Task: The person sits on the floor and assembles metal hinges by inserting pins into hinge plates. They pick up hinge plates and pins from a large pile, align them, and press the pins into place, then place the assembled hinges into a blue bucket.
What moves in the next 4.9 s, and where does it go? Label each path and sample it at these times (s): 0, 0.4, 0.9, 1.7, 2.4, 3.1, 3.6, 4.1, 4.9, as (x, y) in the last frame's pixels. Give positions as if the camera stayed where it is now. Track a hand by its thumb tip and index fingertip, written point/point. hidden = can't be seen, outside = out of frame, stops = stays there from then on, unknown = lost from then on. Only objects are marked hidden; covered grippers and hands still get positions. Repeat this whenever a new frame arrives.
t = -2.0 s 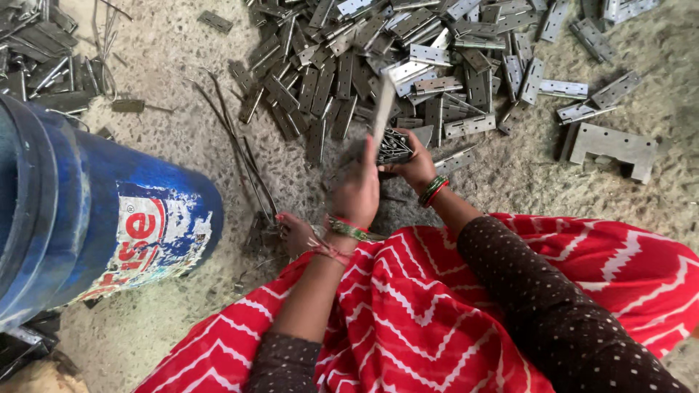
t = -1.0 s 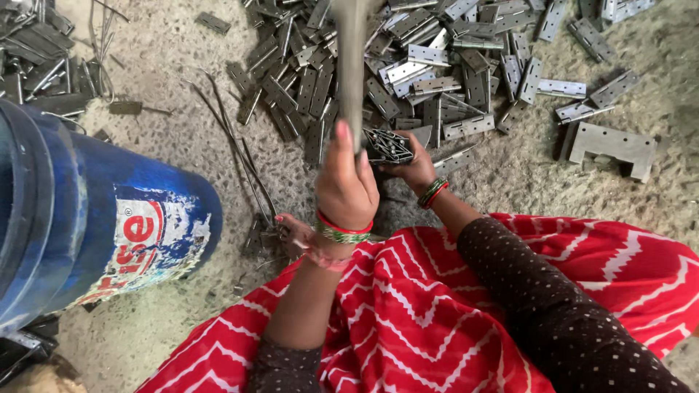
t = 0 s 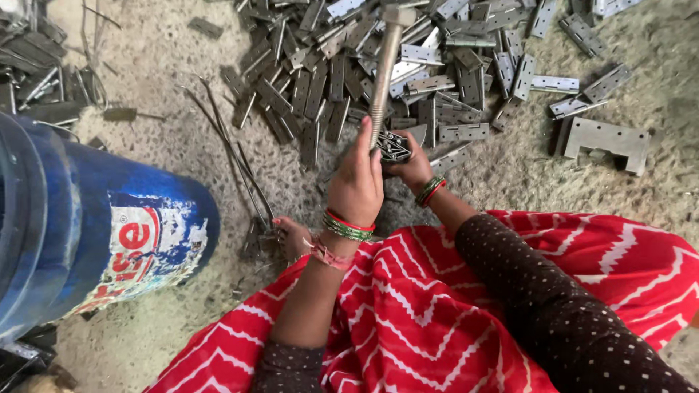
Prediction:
long steel bolt: (383, 82) (394, 110) (388, 109) (385, 131) (396, 140) (368, 140) (291, 134) (312, 156) (312, 156)
bundle of pinned hinges: (393, 147) (394, 149) (396, 148) (394, 148) (381, 145) (389, 148) (385, 147) (379, 164) (287, 151)
left hand: (374, 165)/(360, 137) (384, 171)/(375, 143) (380, 169)/(371, 142) (380, 172)/(373, 147) (388, 181)/(382, 156) (360, 179)/(352, 157) (308, 159)/(289, 136) (370, 153)/(354, 133) (260, 177)/(284, 149)
right hand: (382, 169)/(389, 138) (383, 170)/(389, 138) (383, 167)/(393, 135) (382, 166)/(391, 137) (383, 162)/(393, 133) (379, 164)/(389, 136) (382, 167)/(391, 138) (383, 162)/(388, 142) (298, 223)/(301, 149)

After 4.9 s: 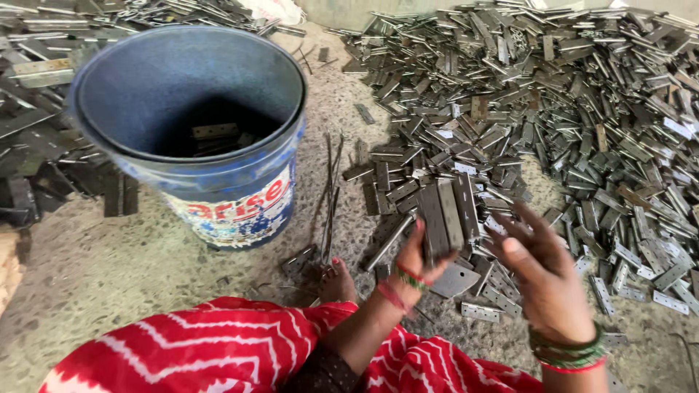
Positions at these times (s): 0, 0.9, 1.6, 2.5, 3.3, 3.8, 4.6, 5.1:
stack of open steel hinges: hidden hidden hidden (433, 257) (493, 283) (496, 283) (471, 270) (494, 271)
left hand: (417, 220)/(441, 214) (424, 228)/(419, 225) (404, 274)/(406, 278) (433, 269)/(428, 268) (454, 266)/(451, 266) (443, 240)/(443, 232) (411, 194)/(422, 184) (153, 201)/(134, 169)
right hand: (509, 246)/(516, 213) (535, 309)/(545, 290) (538, 283)/(535, 278) (479, 287)/(478, 283) (505, 281)/(494, 280) (507, 279)/(496, 277) (440, 235)/(433, 238) (380, 231)/(374, 239)

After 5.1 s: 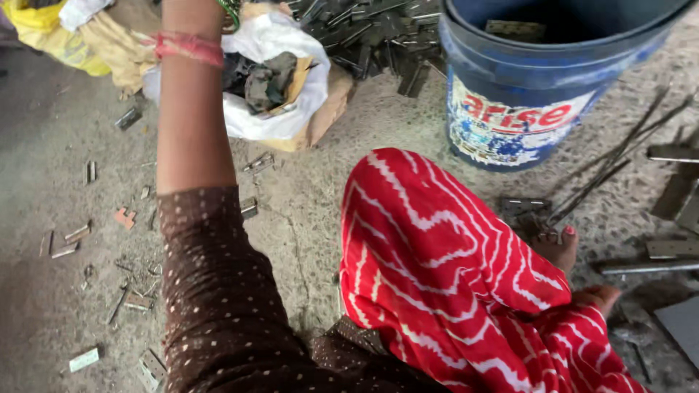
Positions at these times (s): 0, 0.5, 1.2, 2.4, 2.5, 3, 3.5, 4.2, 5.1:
left hand: (393, 37)/(396, 1) (480, 73)/(497, 52) (631, 251)/(626, 242) outside outside outside outside outside (630, 233)/(622, 225)
right hand: (574, 221)/(559, 227) outside outside outside outside outside outside outside outside

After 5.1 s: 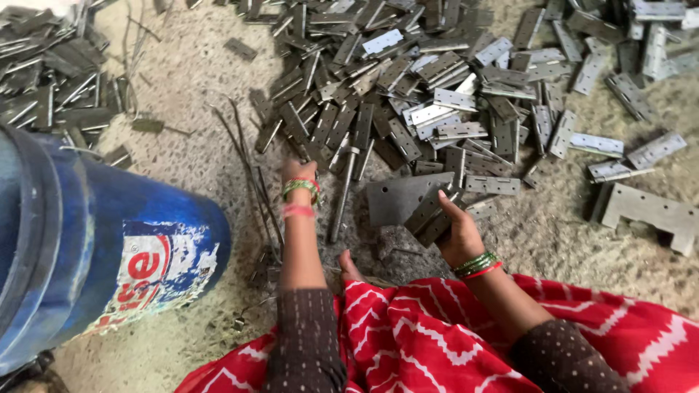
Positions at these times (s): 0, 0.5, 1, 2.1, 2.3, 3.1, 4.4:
stack of open steel hinges: (435, 215) (451, 207) (456, 201) (471, 202) (470, 201) (525, 201) (507, 197)
steel hinge: hidden hidden hidden (437, 122) (445, 140) hidden hidden
left hand: (316, 162)/(309, 161) (398, 135)/(382, 138) (365, 137)/(363, 134) (419, 134)/(422, 128) (433, 149)/(428, 135) (478, 142)/(470, 123) (407, 212)/(409, 195)
right hand: (443, 193)/(429, 198) (452, 196)/(452, 191) (467, 188)/(459, 189) (487, 188)/(483, 188) (502, 184)/(476, 182) (540, 189)/(527, 183) (518, 183)/(508, 183)

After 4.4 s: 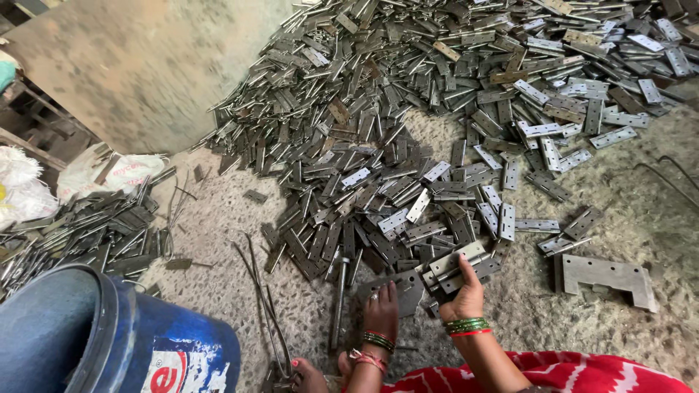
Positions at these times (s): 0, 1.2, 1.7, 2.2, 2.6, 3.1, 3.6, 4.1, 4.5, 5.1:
stack of open steel hinges: (459, 271) (505, 256) (500, 256) (498, 265) (481, 263) (502, 260) (493, 259) (490, 265) (484, 274) (481, 278)
left hand: (391, 300)/(389, 284) (413, 231)/(416, 227) (407, 234)/(411, 225) (393, 292)/(396, 277) (411, 255)/(399, 237) (427, 237)/(424, 231) (423, 232)/(421, 231) (390, 268)/(400, 244) (396, 297)/(394, 281) (399, 295)/(396, 291)
right hand: (463, 257)/(457, 259) (508, 251)/(504, 248) (508, 248)/(502, 246) (508, 256)/(500, 255) (506, 255)/(486, 246) (514, 255)/(509, 247) (508, 254)/(503, 247) (503, 256)/(497, 251) (496, 263)/(492, 263) (492, 266)/(489, 269)

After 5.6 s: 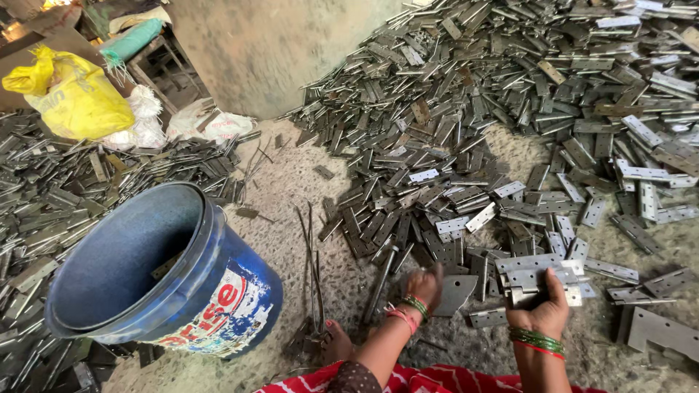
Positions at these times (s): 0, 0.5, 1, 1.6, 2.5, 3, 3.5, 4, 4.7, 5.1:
stack of open steel hinges: (538, 279) (532, 275) (618, 282) (598, 284) (562, 274) (563, 273) (558, 268) (556, 280) (551, 285) (544, 284)
steel hinge: hidden hidden hidden hidden hidden hidden hidden (453, 284) (418, 265) (443, 277)
left hand: (439, 273)/(434, 268) (509, 239)/(499, 215) (499, 276)/(495, 252) (519, 304)/(518, 295) (506, 234)/(492, 216) (466, 230)/(465, 225) (459, 240)/(459, 234) (440, 291)/(444, 274) (435, 285)/(437, 266) (443, 286)/(438, 277)
right hand: (552, 270)/(545, 271) (570, 279)/(546, 261) (641, 282)/(630, 271) (622, 282)/(613, 273) (601, 275)/(577, 257) (587, 270)/(578, 260) (581, 262)/(573, 254) (578, 274)/(573, 265) (573, 277)/(566, 268) (566, 275)/(560, 266)

